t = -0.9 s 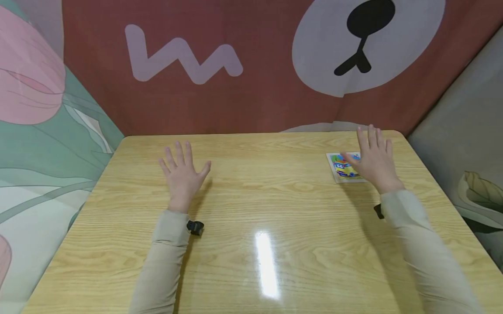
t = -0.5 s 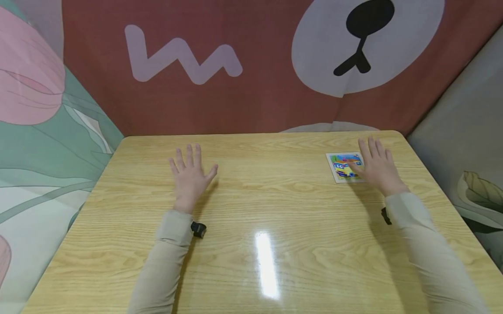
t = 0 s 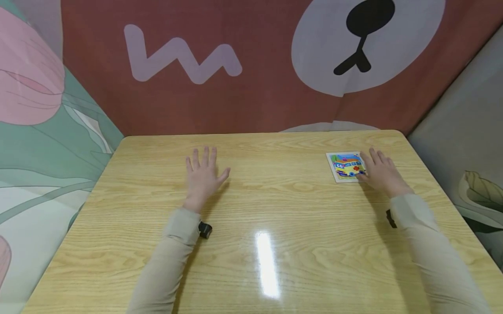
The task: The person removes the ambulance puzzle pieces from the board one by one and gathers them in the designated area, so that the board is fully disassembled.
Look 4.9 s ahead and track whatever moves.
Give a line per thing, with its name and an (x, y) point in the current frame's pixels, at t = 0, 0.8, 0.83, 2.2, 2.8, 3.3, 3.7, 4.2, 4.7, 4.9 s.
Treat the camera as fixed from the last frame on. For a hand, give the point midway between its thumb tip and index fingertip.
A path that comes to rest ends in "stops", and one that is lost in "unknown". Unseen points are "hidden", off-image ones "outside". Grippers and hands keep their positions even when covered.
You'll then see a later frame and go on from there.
ambulance puzzle board: (348, 167) (348, 167) (348, 167) (330, 171) (324, 172) (314, 175) (303, 177) (291, 180) (284, 181) (281, 181)
green corner puzzle piece: (336, 158) (336, 158) (336, 158) (318, 162) (314, 163) (303, 165) (292, 167) (280, 170) (274, 171) (270, 171)
blue edge puzzle piece: (347, 157) (347, 157) (347, 157) (328, 162) (324, 163) (313, 165) (302, 167) (290, 170) (284, 171) (280, 170)
right hand: (361, 164) (359, 169) (359, 169) (340, 176) (333, 176) (322, 178) (311, 181) (300, 184) (296, 183) (294, 183)

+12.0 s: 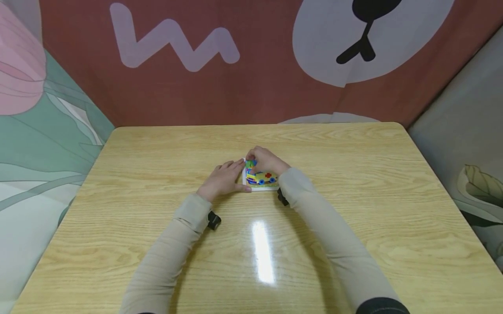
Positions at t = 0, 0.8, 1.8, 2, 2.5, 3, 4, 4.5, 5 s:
right hand: (250, 167) (250, 167) (250, 170) (249, 166) (249, 166) (250, 166) (252, 159) (253, 156) (259, 153)

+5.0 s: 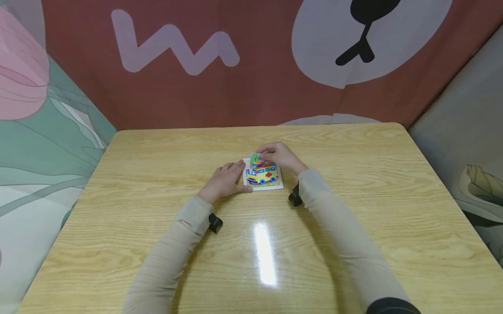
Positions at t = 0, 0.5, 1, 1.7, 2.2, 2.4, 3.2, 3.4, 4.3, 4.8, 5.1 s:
green corner puzzle piece: (256, 159) (268, 153) (284, 153) (296, 154) (302, 157) stops
right hand: (260, 154) (273, 148) (289, 146) (303, 148) (308, 151) (308, 151) (307, 154) (307, 154) (300, 150) (278, 154) (267, 158)

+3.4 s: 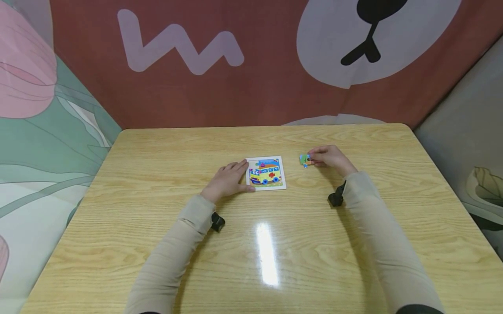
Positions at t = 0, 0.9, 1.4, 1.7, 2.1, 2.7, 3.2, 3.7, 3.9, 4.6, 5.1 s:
right hand: (311, 154) (304, 150) (281, 155) (271, 158) (266, 160) (260, 165) (259, 166) (259, 166) (263, 164) stops

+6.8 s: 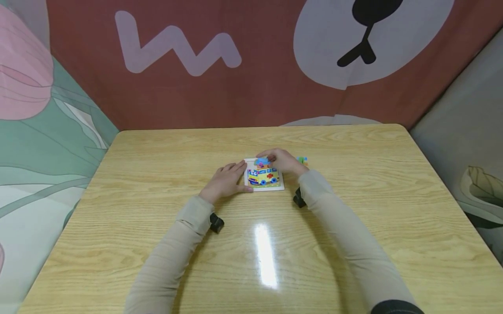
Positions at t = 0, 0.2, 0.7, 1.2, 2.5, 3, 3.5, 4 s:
blue edge puzzle piece: (262, 162) (262, 161) (268, 155) (277, 152) (311, 147) (318, 151) (321, 155) (323, 159)
right hand: (265, 161) (265, 159) (270, 154) (284, 151) (318, 147) (325, 149) (330, 153) (331, 155)

